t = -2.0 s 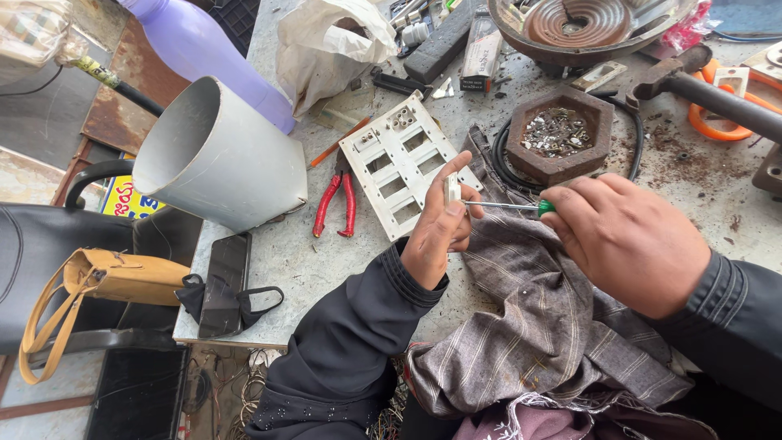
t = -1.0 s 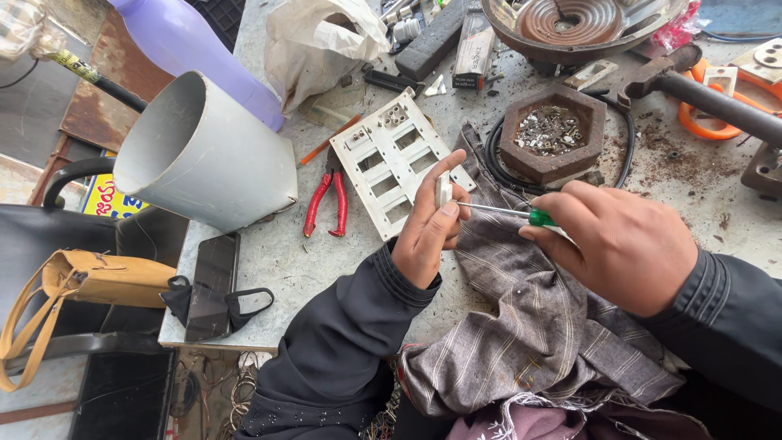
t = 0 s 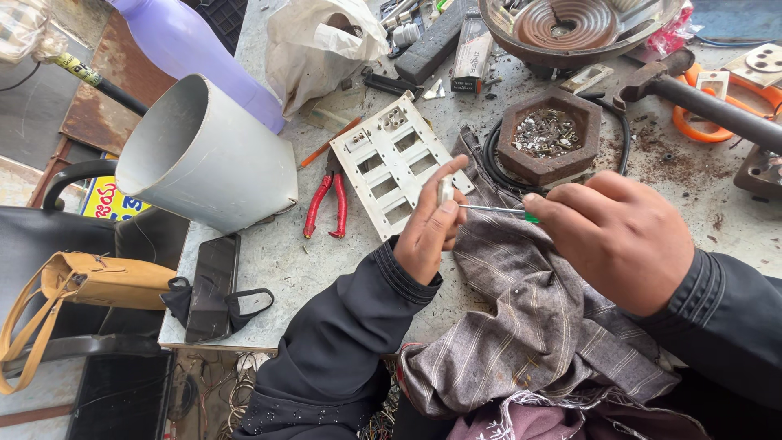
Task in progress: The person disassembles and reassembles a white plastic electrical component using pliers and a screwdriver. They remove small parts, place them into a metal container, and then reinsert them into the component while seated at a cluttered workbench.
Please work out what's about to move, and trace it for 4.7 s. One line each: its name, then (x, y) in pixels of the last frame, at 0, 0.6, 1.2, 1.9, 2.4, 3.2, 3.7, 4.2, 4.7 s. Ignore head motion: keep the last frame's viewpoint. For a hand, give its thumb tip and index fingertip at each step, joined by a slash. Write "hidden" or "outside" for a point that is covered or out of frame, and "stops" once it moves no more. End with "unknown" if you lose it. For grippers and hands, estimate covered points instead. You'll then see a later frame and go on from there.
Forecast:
green-handled screwdriver: (533, 214) (536, 206) (548, 189) (545, 196) (547, 202) (551, 200) (543, 195) (539, 202) (540, 205)
left hand: (448, 202)/(457, 160) (443, 194)/(459, 155) (458, 204)/(464, 166) (447, 192)/(450, 167) (454, 197)/(448, 173) (443, 188)/(454, 173) (438, 186)/(450, 175) (434, 190)/(444, 178) (432, 186)/(443, 172)
right hand: (548, 230)/(533, 201) (548, 224)/(536, 197) (568, 200)/(552, 179) (554, 214)/(549, 185) (549, 213)/(550, 193) (559, 209)/(550, 192) (554, 211)/(542, 187) (551, 220)/(541, 193) (547, 223)/(535, 193)

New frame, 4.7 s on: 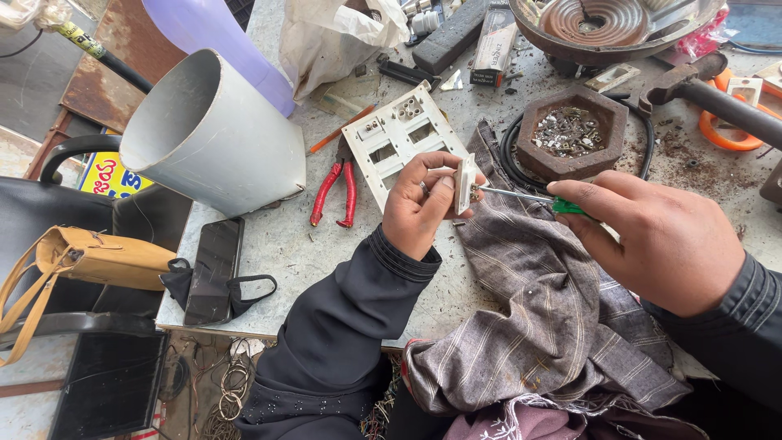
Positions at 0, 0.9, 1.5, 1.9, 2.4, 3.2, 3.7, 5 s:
small white plastic electrical switch: (466, 187) (469, 187) (469, 188) (469, 191) (469, 193) hidden hidden (559, 135)
green-handled screwdriver: (558, 203) (565, 194) (565, 199) (565, 200) (580, 201) (583, 179) (600, 168) (669, 132)
right hand: (564, 222)/(554, 190) (572, 211)/(566, 185) (569, 216)/(563, 185) (565, 216)/(562, 186) (593, 222)/(574, 180) (588, 196)/(591, 171) (597, 186)/(599, 156) (654, 139)/(684, 123)

